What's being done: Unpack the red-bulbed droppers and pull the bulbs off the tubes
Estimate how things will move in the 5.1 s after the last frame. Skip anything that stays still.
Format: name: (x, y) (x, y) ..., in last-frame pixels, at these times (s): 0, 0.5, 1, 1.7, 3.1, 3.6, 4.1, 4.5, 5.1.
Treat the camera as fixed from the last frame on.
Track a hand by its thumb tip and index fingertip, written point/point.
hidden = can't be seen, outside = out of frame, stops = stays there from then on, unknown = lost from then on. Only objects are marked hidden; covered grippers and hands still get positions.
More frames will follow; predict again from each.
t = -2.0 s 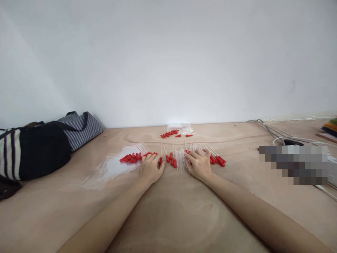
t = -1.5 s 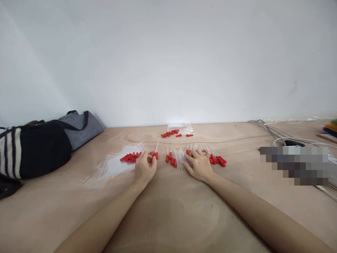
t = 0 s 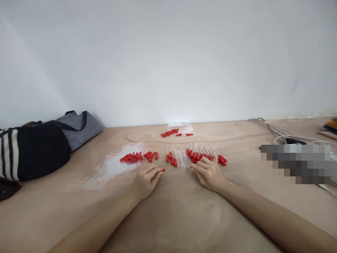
red rubber bulb: (162, 170) (137, 161) hidden hidden hidden hidden hidden hidden hidden
clear dropper tube: (192, 167) (188, 157) hidden hidden hidden hidden hidden hidden hidden
red rubber bulb: hidden hidden (169, 164) (166, 162) (178, 179) (183, 179) (182, 179) (179, 178) (130, 162)
clear dropper tube: hidden hidden (169, 154) (167, 153) (187, 176) (190, 179) (189, 180) (186, 179) (186, 156)
left hand: (162, 172)/(164, 173) (139, 163)/(139, 161) (155, 164)/(156, 166) (167, 165)/(165, 161) (173, 180)/(174, 182) (180, 178)/(180, 180) (176, 179)/(179, 181) (174, 177)/(176, 180) (133, 163)/(130, 160)
right hand: (194, 169)/(190, 168) (189, 156)/(188, 158) (183, 157)/(183, 159) (196, 180)/(194, 164) (189, 178)/(183, 175) (191, 175)/(188, 179) (188, 179)/(189, 181) (191, 178)/(191, 180) (190, 158)/(187, 160)

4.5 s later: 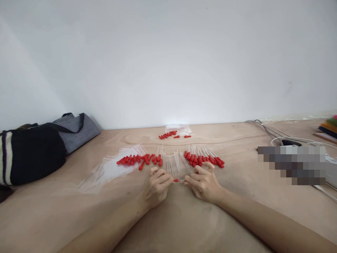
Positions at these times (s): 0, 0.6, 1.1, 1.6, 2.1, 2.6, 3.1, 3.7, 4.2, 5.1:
red rubber bulb: (176, 181) (127, 164) hidden hidden hidden hidden hidden hidden hidden hidden
clear dropper tube: (184, 181) (184, 158) hidden hidden hidden hidden hidden hidden hidden hidden
red rubber bulb: hidden hidden hidden hidden (159, 166) (176, 181) (180, 183) (154, 164) (125, 166) (120, 170)
clear dropper tube: hidden hidden hidden hidden (164, 157) (185, 179) (188, 183) (197, 159) (188, 157) hidden
left hand: (171, 179)/(173, 183) (130, 166)/(127, 162) (145, 169)/(142, 169) (157, 161)/(152, 164) (159, 169)/(157, 171) (174, 182)/(173, 179) (177, 182)/(178, 183) (150, 167)/(156, 160) (130, 168)/(125, 169) (162, 162)/(158, 167)
right hand: (188, 180)/(188, 182) (187, 160)/(184, 162) (181, 160)/(181, 161) (181, 163)/(182, 164) (196, 171)/(191, 162) (186, 178)/(183, 176) (188, 181)/(187, 183) (202, 166)/(195, 160) (192, 159)/(190, 159) (176, 162)/(180, 162)

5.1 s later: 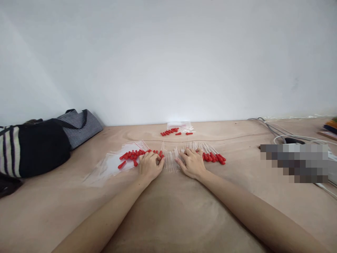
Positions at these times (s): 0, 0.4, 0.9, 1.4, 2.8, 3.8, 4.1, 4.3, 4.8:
red rubber bulb: (162, 158) (162, 160) (177, 173) (180, 171) (130, 162) hidden hidden hidden hidden
clear dropper tube: (163, 149) (169, 150) (185, 171) (187, 171) (184, 158) hidden hidden hidden hidden
red rubber bulb: hidden hidden hidden hidden (159, 153) (159, 153) (157, 151) (166, 162) (176, 175)
clear dropper tube: hidden hidden hidden hidden (161, 146) (161, 146) (162, 143) (176, 160) (184, 174)
left hand: (164, 158)/(159, 162) (161, 162)/(159, 166) (175, 173)/(173, 174) (178, 172)/(181, 170) (134, 162)/(133, 160) (160, 151)/(158, 154) (157, 149)/(155, 151) (168, 162)/(164, 163) (179, 177)/(178, 172)
right hand: (177, 158)/(181, 158) (193, 170)/(190, 164) (187, 172)/(183, 169) (186, 170)/(184, 170) (186, 157)/(183, 155) (180, 163)/(182, 160) (194, 168)/(190, 166) (191, 169)/(188, 163) (187, 173)/(181, 171)

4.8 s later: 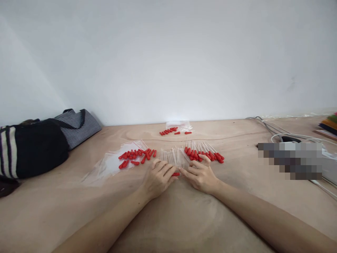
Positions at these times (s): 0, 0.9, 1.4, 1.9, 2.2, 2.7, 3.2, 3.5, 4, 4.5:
red rubber bulb: (175, 174) (163, 168) (128, 157) hidden hidden hidden hidden hidden hidden hidden
clear dropper tube: (183, 173) (196, 169) (189, 158) (184, 158) hidden hidden hidden hidden hidden hidden
red rubber bulb: hidden hidden hidden hidden hidden hidden hidden (194, 157) (192, 155) (178, 174)
clear dropper tube: hidden hidden hidden hidden hidden hidden hidden hidden (190, 146) (175, 160)
left hand: (177, 176)/(177, 171) (162, 169)/(166, 172) (133, 155)/(135, 151) (161, 166)/(163, 161) (173, 168)/(176, 157) (172, 165)/(177, 158) (171, 163)/(176, 155) (182, 173)/(188, 160) (179, 165)/(184, 155) (176, 168)/(179, 175)
right hand: (186, 172)/(180, 170) (196, 168)/(194, 169) (197, 160)/(192, 158) (186, 156)/(183, 153) (182, 157)/(181, 154) (184, 159)/(184, 157) (185, 166)/(187, 169) (190, 156)/(190, 153) (190, 152)/(190, 153) (180, 176)/(180, 175)

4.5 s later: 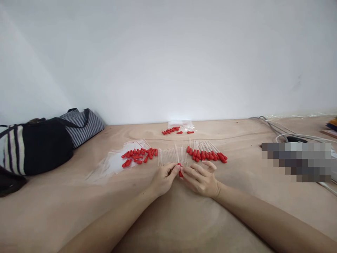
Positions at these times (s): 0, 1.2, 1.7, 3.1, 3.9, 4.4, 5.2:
red rubber bulb: (181, 173) (178, 176) (139, 156) hidden hidden hidden hidden
clear dropper tube: (178, 159) (184, 176) (191, 155) hidden hidden hidden hidden
red rubber bulb: hidden (188, 150) (188, 150) (188, 151) (186, 150) (172, 167) (161, 168)
clear dropper tube: hidden hidden hidden (189, 143) (185, 145) (183, 160) (199, 168)
left hand: (179, 167)/(181, 174) (174, 175)/(172, 179) (141, 156)/(144, 151) (173, 168)/(173, 161) (171, 163)/(174, 162) (174, 168)/(174, 170) (165, 168)/(165, 170)
right hand: (183, 175)/(182, 174) (188, 174)/(187, 174) (196, 160)/(190, 154) (191, 153)/(189, 149) (188, 155)/(185, 155) (189, 171)/(180, 168) (199, 169)/(196, 169)

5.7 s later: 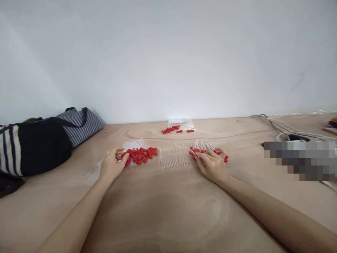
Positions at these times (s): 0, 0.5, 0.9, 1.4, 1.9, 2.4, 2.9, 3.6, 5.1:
red rubber bulb: hidden hidden hidden (193, 154) (192, 154) (191, 150) (173, 167) (177, 176) hidden
clear dropper tube: hidden hidden hidden (192, 145) (191, 144) (190, 142) (180, 166) (185, 175) (186, 155)
left hand: (129, 154)/(125, 150) (132, 155)/(131, 152) (163, 168)/(165, 167) (165, 167)/(166, 169) (165, 167)/(167, 170) (166, 167)/(168, 169) (176, 162)/(177, 169) (175, 175)/(172, 180) (171, 169)/(173, 165)
right hand: (198, 156)/(196, 156) (191, 153)/(189, 153) (187, 156)/(187, 154) (193, 156)/(189, 151) (193, 154)/(190, 152) (195, 151)/(189, 150) (183, 173)/(176, 172) (193, 172)/(192, 174) (187, 154)/(186, 155)

